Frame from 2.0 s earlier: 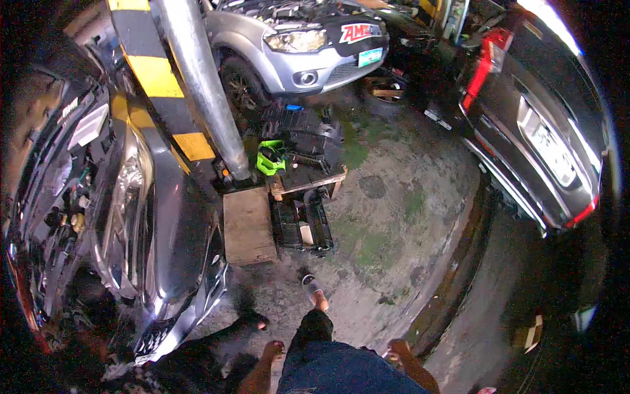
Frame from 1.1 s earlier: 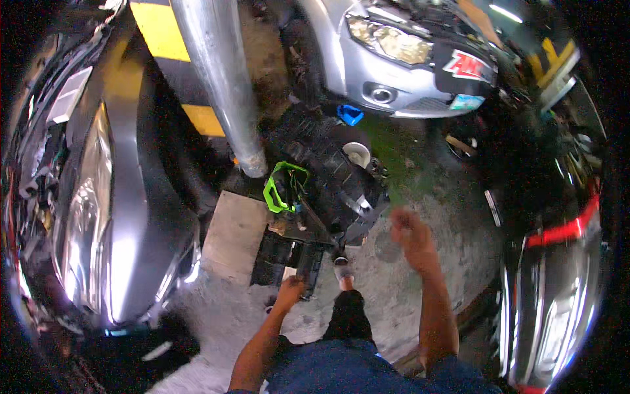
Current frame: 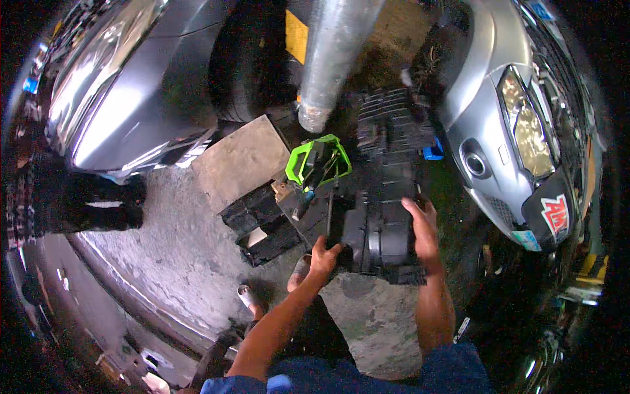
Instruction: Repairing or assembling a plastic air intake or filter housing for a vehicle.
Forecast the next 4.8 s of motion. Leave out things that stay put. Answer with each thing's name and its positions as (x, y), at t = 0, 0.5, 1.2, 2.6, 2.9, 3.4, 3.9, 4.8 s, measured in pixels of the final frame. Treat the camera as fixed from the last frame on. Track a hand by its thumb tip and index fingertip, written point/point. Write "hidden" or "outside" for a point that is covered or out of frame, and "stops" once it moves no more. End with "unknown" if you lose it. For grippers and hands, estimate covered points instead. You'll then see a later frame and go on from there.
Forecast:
black plastic air intake housing: (384, 192) (419, 232) (279, 327) (160, 319) (166, 326) (192, 315) (200, 302) (202, 290)
left hand: (342, 244)/(334, 236) (342, 301)/(330, 277) (215, 350)/(204, 327) (134, 342)/(126, 335) (150, 339)/(142, 336) (198, 338)/(194, 340) (221, 326)/(214, 330) (237, 313)/(226, 315)
right hand: (406, 201)/(409, 189) (451, 294)/(448, 278) (358, 328)/(351, 319) (252, 326)/(255, 318) (344, 336)/(350, 329) (381, 381)/(364, 375) (349, 348)/(350, 331) (322, 350)/(321, 343)

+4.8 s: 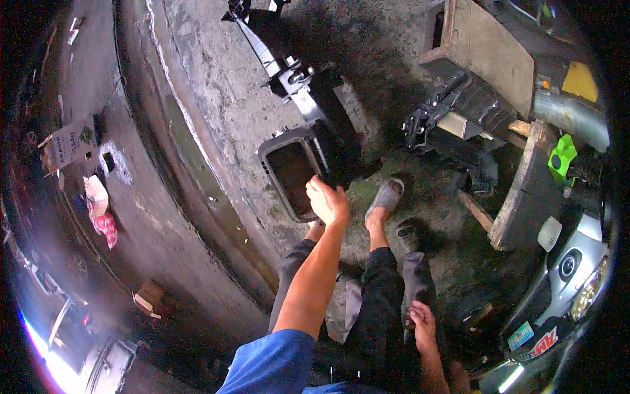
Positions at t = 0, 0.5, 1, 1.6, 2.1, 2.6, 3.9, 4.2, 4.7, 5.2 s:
black plastic air intake housing: (307, 113) (324, 122) (322, 112) (321, 106) (243, 104) (255, 96) (284, 113) stops
left hand: (337, 187)/(316, 177) (367, 182)/(356, 166) (280, 260)/(279, 255) (296, 303)/(297, 298) (288, 293)/(287, 287) (304, 294)/(303, 289) unknown
right hand: (412, 313)/(413, 302) (419, 295)/(421, 285) (330, 137)/(334, 154) (333, 122)/(346, 128) (293, 126)/(307, 128) (288, 74)/(291, 54) (449, 366)/(451, 359) (414, 384)/(413, 378) (412, 378)/(408, 374) (561, 187)/(563, 186)

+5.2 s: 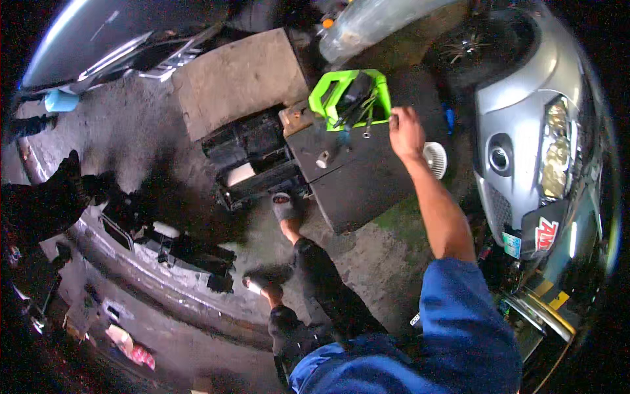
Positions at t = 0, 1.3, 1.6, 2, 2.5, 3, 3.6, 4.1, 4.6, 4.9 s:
small black actuator motor: (393, 118) (425, 109) (345, 185) (184, 292) (171, 271) (171, 265) (170, 240) (157, 234) (155, 230) (157, 225)
right hand: (390, 118)/(396, 112) (416, 115)/(425, 112) (347, 187)/(348, 180) (187, 300)/(188, 288) (178, 276)/(168, 264) (172, 259)/(166, 254) (172, 235)/(165, 234) (160, 236)/(155, 226) (154, 224)/(153, 224) (156, 220)/(153, 224)

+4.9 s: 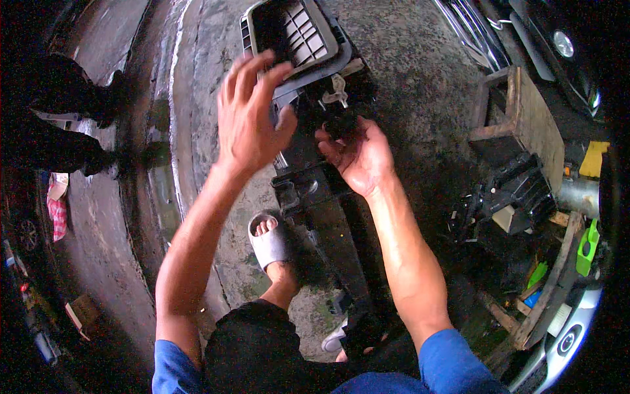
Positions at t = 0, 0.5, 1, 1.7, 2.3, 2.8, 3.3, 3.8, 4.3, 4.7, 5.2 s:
black plastic air intake housing: (317, 172) (313, 168) (316, 117) (305, 105) (305, 105) (305, 105) (305, 105) (311, 143) (312, 156) stops
small black actuator motor: (340, 124) (342, 136) (357, 146) (355, 140) (345, 146) (350, 156) (356, 161) (348, 153) (332, 132) (338, 131) (329, 129)
left hand: (283, 104)/(285, 66) (282, 113)/(290, 78) (330, 140)/(322, 110) (342, 148)/(346, 125) (327, 147)/(334, 128) (336, 152)/(339, 135) (343, 163)/(348, 138) (271, 118)/(268, 84) (279, 132)/(281, 82) stops
right hand: (357, 117)/(336, 114) (357, 126)/(346, 123) (351, 149)/(356, 133) (336, 148)/(359, 120) (363, 132)/(333, 133) (367, 141)/(342, 137) (374, 145)/(354, 140) (369, 145)/(349, 144) (353, 128)/(338, 127) (357, 125)/(345, 126) (350, 123)/(338, 125)

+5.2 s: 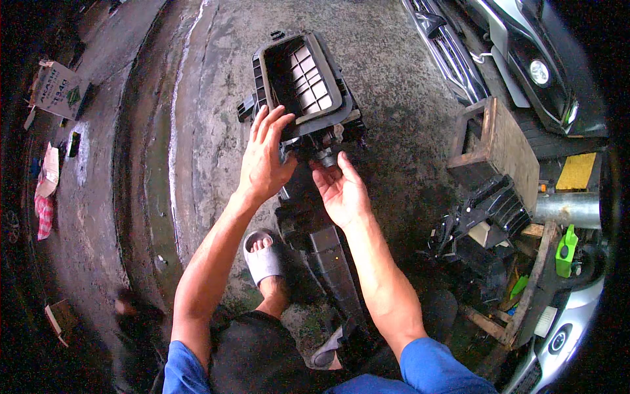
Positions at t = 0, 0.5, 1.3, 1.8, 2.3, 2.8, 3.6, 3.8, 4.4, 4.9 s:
small black actuator motor: (326, 157) (331, 154) (332, 150) (332, 156) (333, 152) (331, 149) (322, 144) (317, 143) (444, 150) (424, 172)
left hand: (284, 155)/(290, 114) (286, 154)/(292, 115) (290, 151)/(290, 114) (306, 144)/(319, 107) (312, 156)/(319, 104) (313, 151)/(319, 101) (309, 124)/(309, 101) (300, 117)/(299, 96) (230, 94)/(220, 85) (316, 150)/(285, 134)
right hand: (344, 152)/(333, 154) (345, 149)/(333, 151) (351, 148)/(331, 145) (354, 153)/(333, 148) (353, 147)/(331, 142) (350, 143)/(330, 138) (339, 139)/(325, 134) (333, 139)/(318, 141) (461, 151)/(439, 140) (441, 165)/(423, 157)

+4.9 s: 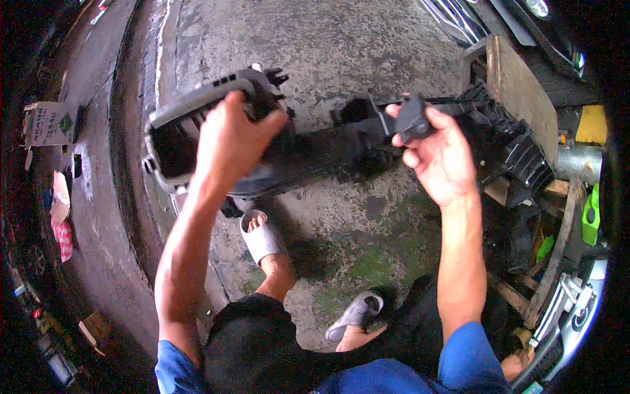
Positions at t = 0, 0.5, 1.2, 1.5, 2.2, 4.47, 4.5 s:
black plastic air intake housing: (290, 143) (316, 138) (305, 141) (308, 135) (307, 143) (299, 140) (298, 139)
small black actuator motor: (411, 118) (320, 94) (337, 98) (310, 101) (300, 113) (297, 108) (296, 107)
left hand: (275, 115)/(243, 106) (247, 62)/(249, 50) (278, 96)/(270, 92) (270, 94)/(273, 89) (269, 66)/(273, 63) (277, 64)/(284, 59) (278, 64)/(285, 59)
right hand: (432, 107)/(408, 100) (322, 76)/(312, 84) (342, 77)/(321, 87) (317, 80)/(303, 93) (299, 94)/(286, 99) (293, 98)/(289, 102) (294, 98)/(289, 102)

